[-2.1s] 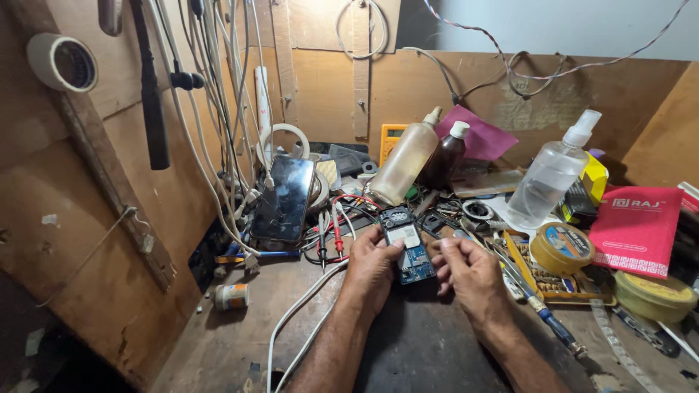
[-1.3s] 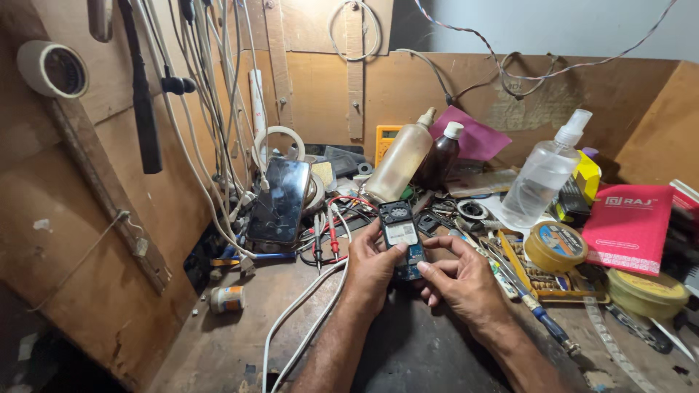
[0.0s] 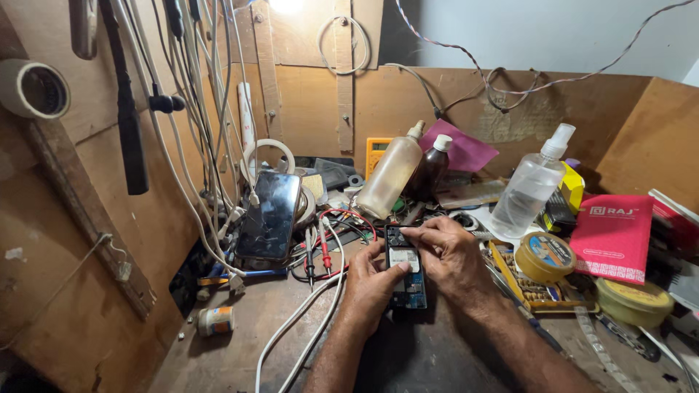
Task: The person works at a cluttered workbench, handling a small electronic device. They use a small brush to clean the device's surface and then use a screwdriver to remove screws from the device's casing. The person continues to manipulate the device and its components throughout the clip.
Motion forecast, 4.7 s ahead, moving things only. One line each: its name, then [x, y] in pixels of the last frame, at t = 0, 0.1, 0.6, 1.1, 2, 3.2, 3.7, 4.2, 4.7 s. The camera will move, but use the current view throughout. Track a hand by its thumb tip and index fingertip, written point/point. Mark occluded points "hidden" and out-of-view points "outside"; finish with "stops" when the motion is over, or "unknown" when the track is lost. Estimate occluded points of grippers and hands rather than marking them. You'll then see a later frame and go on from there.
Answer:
opened phone with exposed circuit board: [405, 269] [406, 270] [402, 268] [397, 274] [397, 265] [390, 265] [357, 239] [352, 264] [352, 264]
black plastic phone housing frame: [428, 242] [428, 242] [428, 242] [428, 249] [464, 193] [438, 264] [441, 266] [437, 254] [418, 268]
worn toothbrush: [497, 279] [497, 279] [497, 279] [497, 279] [497, 279] [497, 279] [497, 279] [497, 279] [481, 256]
left hand: [408, 266]/[402, 244] [406, 265]/[402, 243] [397, 261]/[399, 247] [396, 259]/[393, 249] [395, 257]/[393, 246] [383, 251]/[389, 245] [349, 246]/[329, 218] [432, 254]/[425, 238] [411, 266]/[401, 242]
right hand: [417, 243]/[404, 228] [421, 249]/[410, 236] [483, 243]/[484, 237] [444, 266]/[454, 262] [473, 211]/[470, 216] [461, 262]/[443, 264] [473, 269]/[457, 269] [461, 265]/[445, 259] [480, 271]/[494, 261]

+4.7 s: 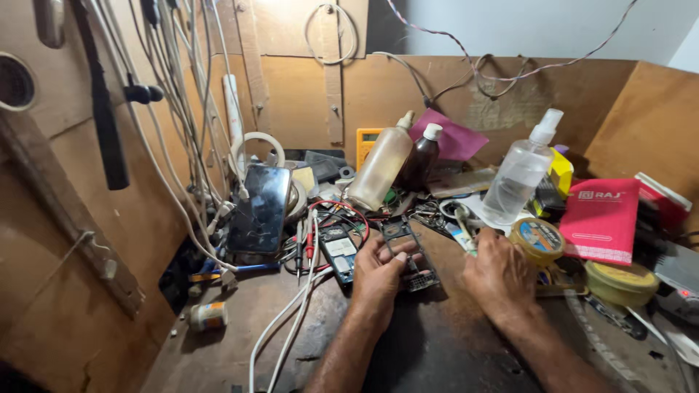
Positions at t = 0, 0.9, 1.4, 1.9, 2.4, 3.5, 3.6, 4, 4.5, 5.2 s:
black plastic phone housing frame: [408, 258] [390, 212] [394, 215] [394, 219] [370, 220] [390, 236] [395, 244] [396, 249] [399, 257] [387, 234]
worn toothbrush: [470, 242] [427, 251] [445, 247] [439, 263] [463, 287] [436, 266] [444, 268] [435, 273] [449, 293] [454, 264]
left hand: [402, 256]/[392, 232] [391, 222]/[372, 208] [400, 222]/[387, 206] [392, 223]/[386, 209] [374, 230]/[371, 210] [393, 237]/[377, 215] [397, 244]/[388, 223] [402, 256]/[400, 233] [399, 255]/[397, 230] [394, 231]/[385, 220]
right hand: [471, 258]/[484, 248] [432, 276]/[425, 241] [444, 271]/[441, 244] [438, 279]/[435, 248] [447, 288]/[446, 259] [437, 282]/[433, 261] [440, 279]/[437, 259] [439, 282]/[431, 253] [444, 295]/[439, 271] [450, 276]/[451, 252]

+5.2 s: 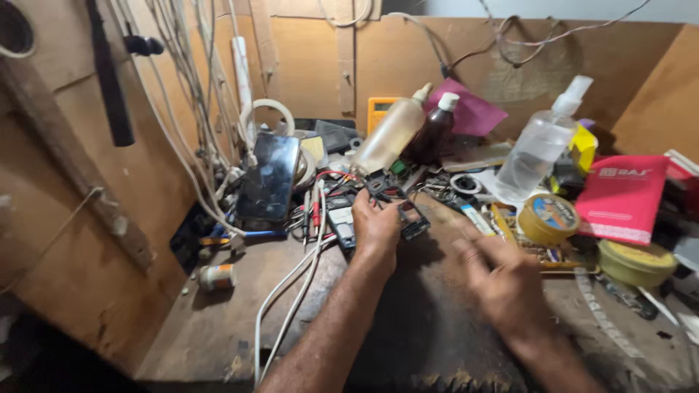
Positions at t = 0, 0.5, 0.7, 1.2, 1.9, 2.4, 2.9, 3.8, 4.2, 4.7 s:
black plastic phone housing frame: [395, 206] [406, 202] [409, 197] [428, 222] [420, 226] [416, 223] [416, 229] [423, 234] [425, 231] [416, 229]
worn toothbrush: [463, 233] [450, 237] [451, 237] [477, 224] [423, 244] [436, 234] [448, 230] [455, 224] [423, 244] [432, 239]
left hand: [403, 204]/[394, 193] [405, 201]/[404, 195] [404, 202]/[398, 192] [421, 218]/[418, 194] [412, 238]/[413, 234] [408, 236]/[398, 211] [400, 247]/[378, 203] [412, 239]/[401, 225] [412, 240]/[414, 237] [406, 242]/[364, 198]
right hand: [458, 249]/[461, 226] [451, 259]/[449, 229] [454, 259]/[450, 230] [473, 220]/[470, 230] [430, 266]/[416, 229] [440, 257]/[423, 224] [448, 250]/[442, 222] [453, 234]/[451, 209] [432, 261]/[420, 232] [441, 263]/[432, 231]

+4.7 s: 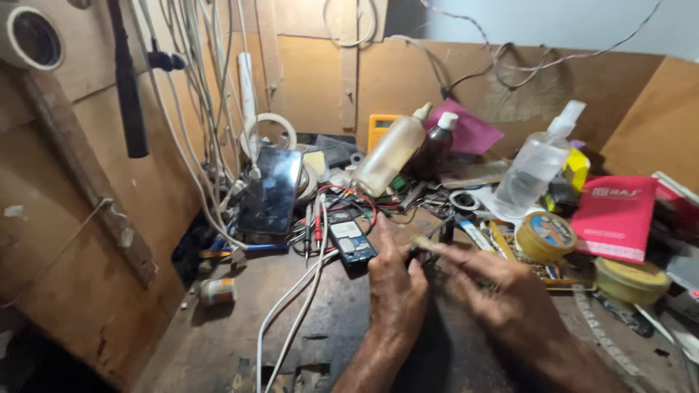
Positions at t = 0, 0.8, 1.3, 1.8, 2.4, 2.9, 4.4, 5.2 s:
black plastic phone housing frame: [429, 245] [435, 250] [447, 244] [436, 272] [437, 271] [438, 274] [415, 259] [422, 251]
worn toothbrush: [448, 255] [479, 240] [478, 220] [457, 250] [454, 254] [468, 245] [462, 242] [460, 312]
left hand: [419, 257]/[378, 212] [418, 254]/[417, 239] [438, 253]/[429, 237] [423, 250]/[431, 245] [426, 259]/[431, 245] [426, 262]/[432, 246] [430, 257]/[433, 252] [428, 255]/[432, 240]
right hand: [457, 279]/[447, 247] [472, 248]/[471, 233] [463, 231]/[462, 227] [456, 259]/[455, 243] [451, 265]/[448, 246] [469, 252]/[465, 231] [462, 274]/[457, 247] [471, 335]/[455, 305]

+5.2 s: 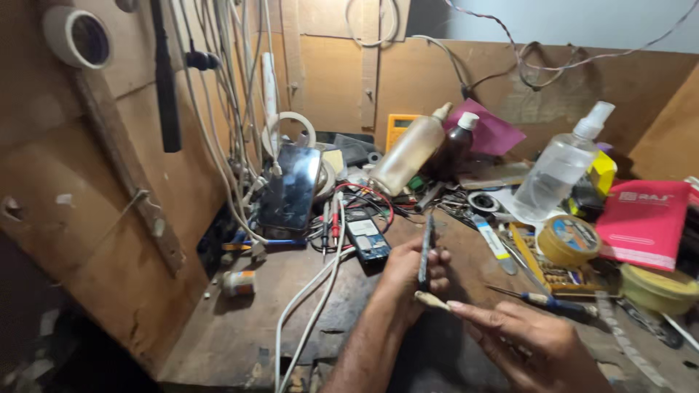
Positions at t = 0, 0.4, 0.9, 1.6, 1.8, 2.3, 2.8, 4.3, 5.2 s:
black plastic phone housing frame: [426, 253] [416, 234] [421, 229] [438, 227] [445, 222] [461, 221] [420, 210] [415, 226] [432, 240]
worn toothbrush: [464, 314] [495, 289] [493, 264] [498, 279] [496, 248] [528, 238] [495, 235] [495, 247] [485, 282]
left hand: [432, 257]/[436, 242] [431, 231]/[428, 230] [433, 231]/[430, 230] [429, 218]/[426, 215] [438, 212]/[439, 202] [431, 211]/[455, 209] [427, 215]/[426, 212] [423, 239]/[425, 235] [439, 252]/[441, 238]
right hand: [475, 338]/[459, 307] [511, 320]/[500, 286] [496, 282]/[494, 255] [492, 287]/[492, 262] [503, 254]/[482, 266] [499, 239]/[512, 246] [487, 243]/[487, 220] [492, 256]/[490, 241] [488, 290]/[486, 268]

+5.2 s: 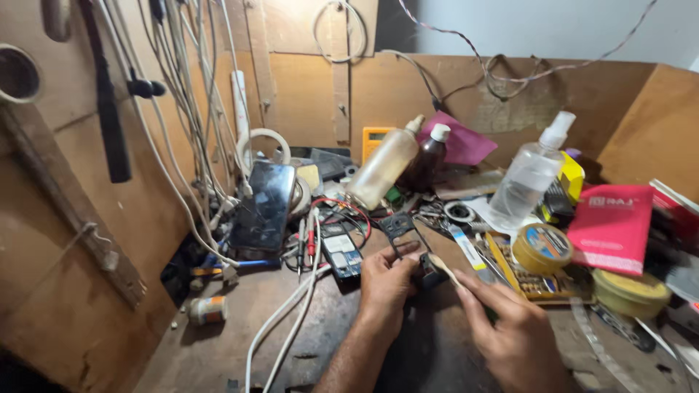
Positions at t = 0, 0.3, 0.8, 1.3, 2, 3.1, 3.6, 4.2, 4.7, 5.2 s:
black plastic phone housing frame: [410, 247] [411, 251] [417, 244] [406, 245] [408, 240] [390, 228] [406, 242] [407, 240] [421, 241] [430, 240]
worn toothbrush: [461, 287] [445, 277] [469, 257] [492, 275] [461, 265] [445, 257] [474, 292] [456, 272] [489, 292] [491, 292]
left hand: [417, 258]/[419, 243] [418, 257]/[424, 247] [420, 257]/[423, 247] [405, 251]/[411, 241] [428, 243]/[418, 236] [422, 243]/[415, 228] [421, 252]/[411, 241] [431, 258]/[424, 240] [438, 258]/[429, 240] [441, 263]/[434, 242]
right hand: [464, 295]/[461, 273] [446, 293]/[440, 261] [468, 269]/[465, 248] [496, 291]/[493, 274] [461, 268]/[461, 253] [454, 269]/[457, 253] [469, 284]/[466, 265] [454, 277]/[454, 259] [487, 304]/[487, 282] [483, 291]/[485, 270]

